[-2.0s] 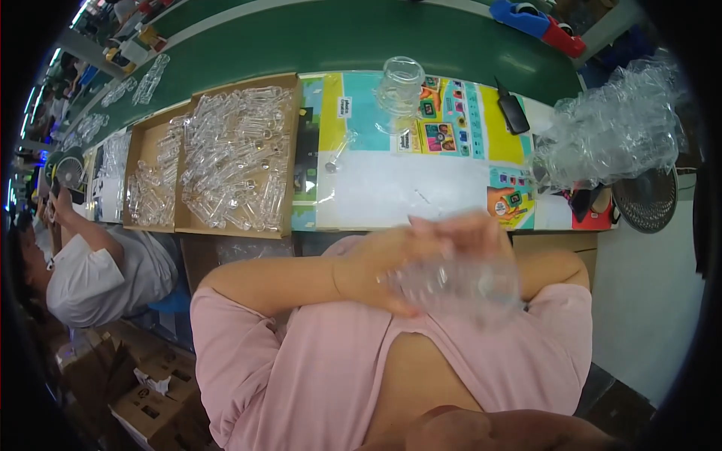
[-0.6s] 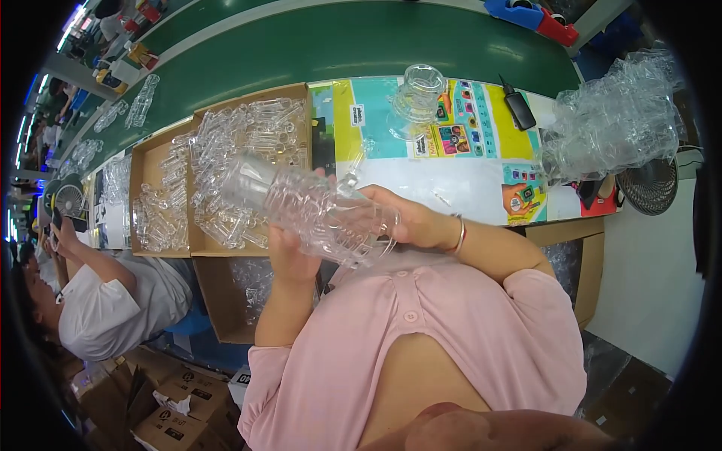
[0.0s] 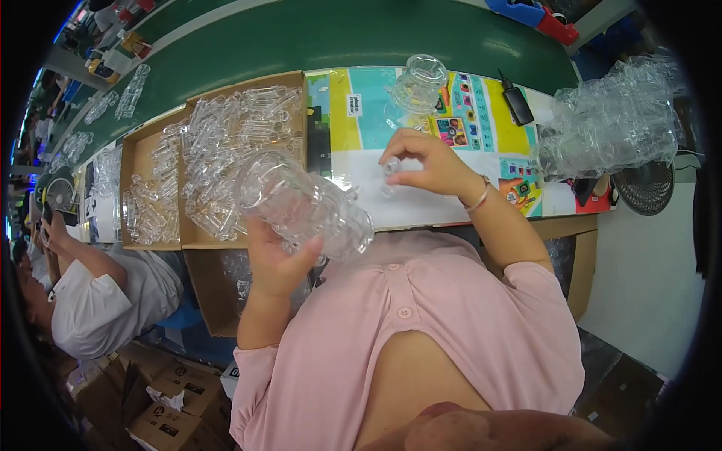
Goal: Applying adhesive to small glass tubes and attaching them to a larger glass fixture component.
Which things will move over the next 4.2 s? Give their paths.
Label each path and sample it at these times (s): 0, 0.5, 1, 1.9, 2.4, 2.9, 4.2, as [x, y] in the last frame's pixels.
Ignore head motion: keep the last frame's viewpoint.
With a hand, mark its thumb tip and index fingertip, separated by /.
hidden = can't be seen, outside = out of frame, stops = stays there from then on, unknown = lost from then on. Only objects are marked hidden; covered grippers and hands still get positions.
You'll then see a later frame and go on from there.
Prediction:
large clear glass fixture body: [302, 206] [385, 206] [460, 263] [466, 173] [475, 179] [335, 12] [315, 9]
small clear glass tube: [389, 177] [431, 217] [443, 206] [469, 183] [388, 66] [352, 28] hidden
black adhesive bottle: [517, 101] [517, 101] [517, 101] [517, 101] [517, 101] [517, 101] [556, 125]
left hand: [316, 237]/[266, 178] [385, 255]/[349, 171] [425, 293]/[442, 200] [413, 232]/[365, 135] [398, 221]/[408, 199] [333, 4]/outside [173, 173]/[165, 168]
right hand: [394, 184]/[386, 164] [430, 228]/[423, 197] [556, 211]/[440, 169] [473, 194]/[468, 162] [505, 200]/[516, 171] [513, 132]/[524, 117] [558, 131]/[560, 119]

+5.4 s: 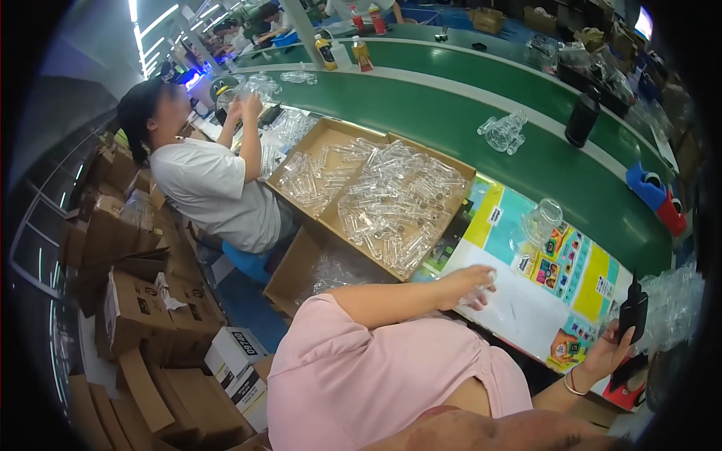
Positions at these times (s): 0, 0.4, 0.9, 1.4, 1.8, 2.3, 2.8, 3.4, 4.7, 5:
small clear glass tube: [479, 288] [489, 255] [521, 252] [536, 272] [535, 269] [533, 269] [527, 269] [518, 284] [491, 240] [485, 242]
black adhesive bottle: [633, 312] [632, 304] [628, 290] [596, 303] [583, 307] [589, 295] [573, 318] [565, 335] [589, 294] [591, 298]
left hand: [491, 280]/[494, 271] [488, 267]/[496, 248] [510, 262]/[514, 240] [514, 290]/[517, 261] [511, 291]/[514, 264] [511, 288]/[518, 263] [509, 283]/[523, 264] [510, 298]/[516, 261] [495, 245]/[496, 227] [438, 214]/[443, 205]
right hand: [629, 331]/[629, 322] [635, 314]/[625, 310] [645, 294]/[636, 285] [596, 321]/[611, 289] [566, 320]/[597, 298] [578, 303]/[595, 285] [541, 342]/[577, 325] [545, 348]/[570, 349] [605, 292]/[597, 284] [606, 296]/[598, 291]

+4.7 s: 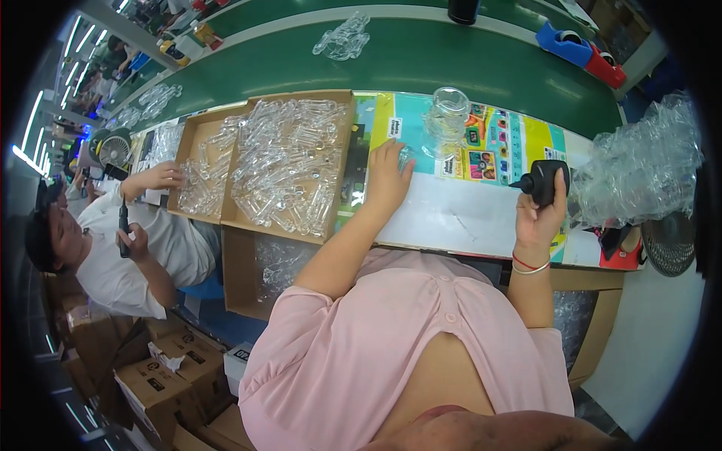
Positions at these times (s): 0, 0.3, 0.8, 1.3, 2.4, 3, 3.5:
black adhesive bottle: [544, 182] [547, 185] [545, 189] [553, 193] [552, 229] [547, 231] [543, 257]
left hand: [411, 161]/[403, 142] [333, 156]/[334, 144] [307, 158]/[307, 149] [301, 154]/[304, 141] [449, 227]/[445, 196] [446, 226]/[444, 200] [440, 221]/[446, 202]
right hand: [563, 173]/[549, 167] [565, 177]/[553, 174] [563, 180]/[551, 172] [571, 184]/[557, 176] [571, 240]/[560, 199] [539, 238]/[557, 204] [518, 265]/[559, 238]

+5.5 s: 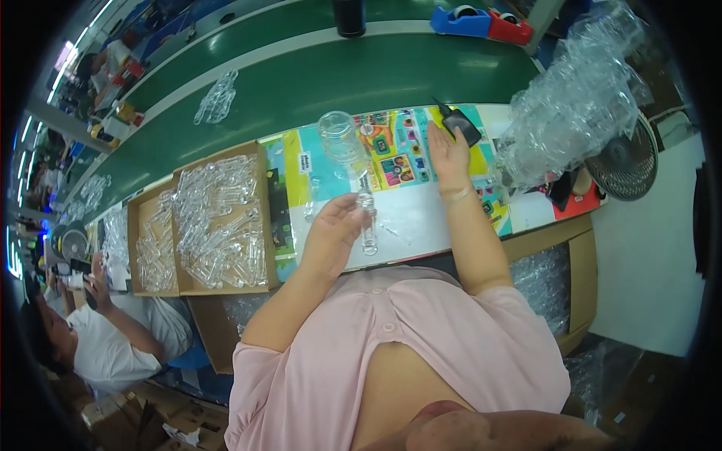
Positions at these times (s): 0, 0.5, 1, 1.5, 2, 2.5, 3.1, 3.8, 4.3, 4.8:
large clear glass fixture body: [343, 144] [343, 144] [376, 188] [377, 205] [407, 354] [297, 222] [244, 251] [253, 247] [264, 238] [293, 237]
small clear glass tube: [311, 197] [311, 197] [311, 197] [311, 197] [311, 197] [311, 197] [311, 197] [311, 197] [332, 225] [358, 246]
small clear glass tube: [368, 223] [426, 202] [433, 210] [417, 226] [414, 312] [369, 247] [312, 270] [264, 288] [263, 275] [283, 271]
left hand: [360, 214]/[357, 200] [341, 160]/[308, 127] [380, 242]/[346, 174] [386, 272]/[346, 193] [405, 344]/[436, 316] [319, 269]/[303, 201] [328, 300]/[279, 238] [258, 263]/[248, 227] [297, 274]/[262, 226] [321, 274]/[290, 219]
right hand: [458, 126]/[442, 123] [445, 175]/[428, 168] [452, 197]/[436, 173] [423, 236]/[426, 202] [489, 299]/[419, 300] [384, 167]/[340, 173] [326, 287]/[318, 237] [325, 191]/[307, 170] [345, 240]/[337, 217] [370, 265]/[361, 233]

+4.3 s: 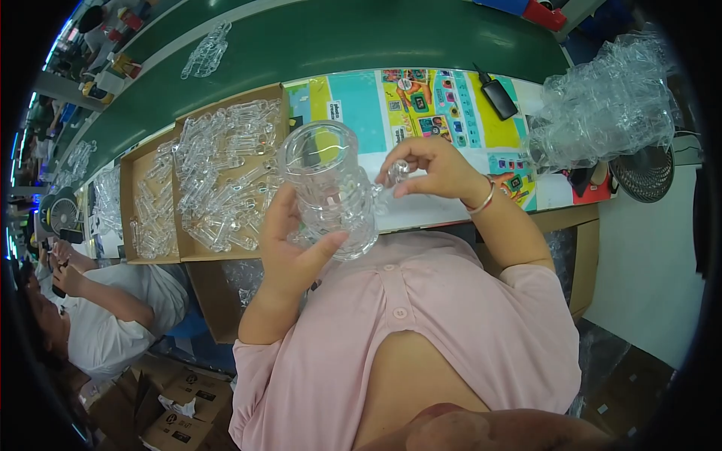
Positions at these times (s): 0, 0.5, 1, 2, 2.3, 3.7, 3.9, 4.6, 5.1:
large clear glass fixture body: [329, 192] [362, 193] [455, 317] [441, 175] [347, 11] [333, 17] stops
small clear glass tube: [390, 182] [423, 208] hidden hidden hidden hidden hidden hidden hidden
small clear glass tube: [300, 238] [329, 234] hidden hidden hidden hidden hidden hidden hidden
long plastic sleeve of glass fixture bodies: hidden hidden hidden hidden hidden [533, 281] [532, 290] [556, 284] [537, 249]
left hand: [343, 237]/[301, 177] [376, 238]/[338, 170] [419, 326]/[442, 298] [425, 179]/[443, 155] [347, 0]/[339, 2] [535, 292]/[529, 274] [528, 297]/[523, 279] [502, 286]/[515, 261] [349, 295]/[310, 250]
right hand: [398, 200]/[388, 173] [426, 230]/[416, 194] [515, 296]/[442, 282] [500, 175]/[509, 163] [524, 243]/[532, 233] [560, 299]/[554, 296] [563, 296]/[560, 289] [585, 300]/[587, 279] [618, 262]/[603, 219]

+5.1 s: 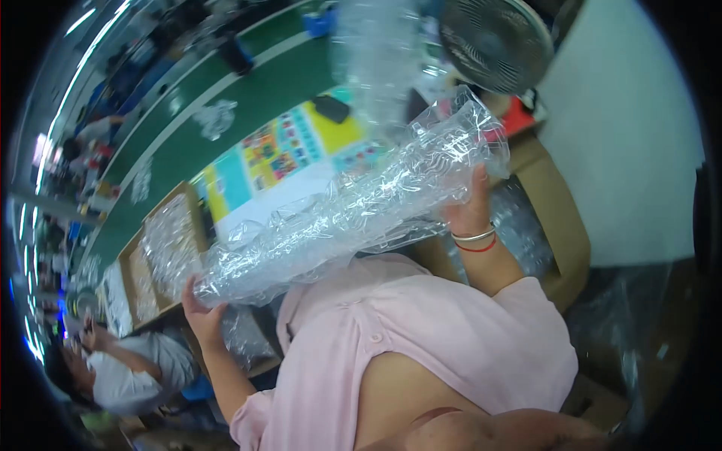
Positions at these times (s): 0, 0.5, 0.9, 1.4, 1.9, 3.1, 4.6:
long plastic sleeve of glass fixture bodies: [350, 214] [134, 256] [135, 214] [111, 180] [114, 181] [147, 184] [205, 186]
large clear glass fixture body: hidden hidden hidden hidden [70, 164] [253, 147] [258, 139]
large clear glass fixture body: hidden hidden hidden hidden hidden [142, 171] [295, 58]
left hand: [230, 301]/[199, 273] [71, 312]/[54, 286] [70, 267]/[48, 194] [124, 159]/[77, 150] [162, 180]/[91, 170] [159, 187]/[133, 151] [230, 205]/[199, 181]
right hand: [489, 169]/[446, 138] [273, 184]/[249, 192] [251, 197]/[236, 211] [128, 173]/[131, 76] [74, 109]/[74, 119] [256, 118]/[253, 117] [291, 67]/[295, 39]

